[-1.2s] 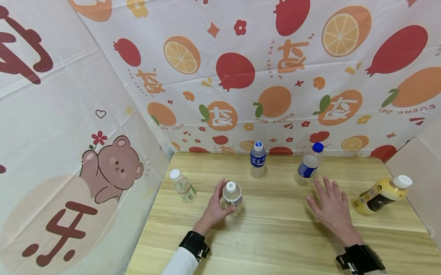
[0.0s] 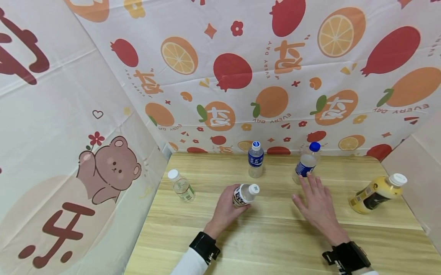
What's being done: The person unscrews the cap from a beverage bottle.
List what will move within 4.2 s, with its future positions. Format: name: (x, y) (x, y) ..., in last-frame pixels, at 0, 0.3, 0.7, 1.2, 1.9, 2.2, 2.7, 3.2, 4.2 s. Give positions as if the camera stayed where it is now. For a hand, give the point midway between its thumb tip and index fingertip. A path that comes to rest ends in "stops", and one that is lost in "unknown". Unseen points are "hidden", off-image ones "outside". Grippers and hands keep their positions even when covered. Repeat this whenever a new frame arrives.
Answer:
small white bottle cap: (254, 189) (261, 190) (264, 191) (266, 190) (267, 191) (267, 189) (266, 189) (269, 192) (269, 187)
right hand: (298, 188) (289, 188) (278, 191) (268, 189) (264, 192) (265, 192) (264, 192) (267, 195) (270, 189)

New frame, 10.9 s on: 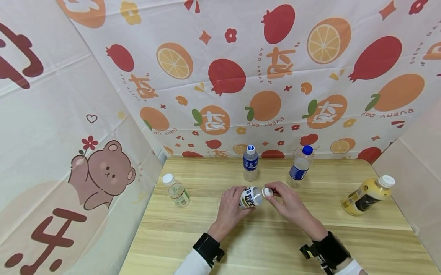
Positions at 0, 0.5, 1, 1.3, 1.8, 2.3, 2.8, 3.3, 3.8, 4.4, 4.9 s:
clear bottle with black-and-white label: (247, 199) (247, 198) (247, 198) (246, 198) (240, 198) (237, 198) (236, 199) (237, 198) (229, 186) (218, 170) (217, 170)
small white bottle cap: (267, 192) (268, 191) (269, 190) (272, 190) (277, 197) (278, 206) stops
left hand: (249, 202) (249, 202) (249, 201) (247, 201) (241, 200) (239, 201) (238, 201) (239, 201) (231, 187) (219, 170) (217, 168)
right hand: (266, 195) (266, 190) (267, 193) (269, 192) (274, 201) (276, 209) (279, 213) (277, 211) (281, 203) (285, 201) (285, 201)

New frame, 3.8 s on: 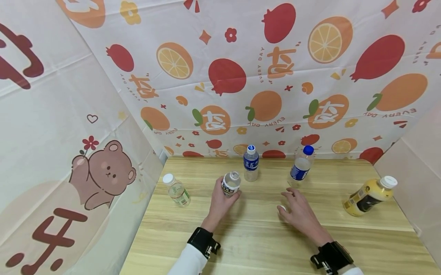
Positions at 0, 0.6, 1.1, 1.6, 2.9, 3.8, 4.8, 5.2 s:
clear bottle with black-and-white label: (229, 186) (218, 170) stops
clear bottle with green label: (179, 193) (179, 193) (179, 193) (179, 193) (179, 193) (176, 191) (213, 196) (229, 198)
wide white bottle cap: (168, 179) (168, 179) (168, 179) (168, 179) (168, 179) (169, 179) (225, 185) (245, 188)
left hand: (231, 187) (219, 170) (218, 168) (218, 169) (166, 204) (172, 193) (212, 199) (229, 201)

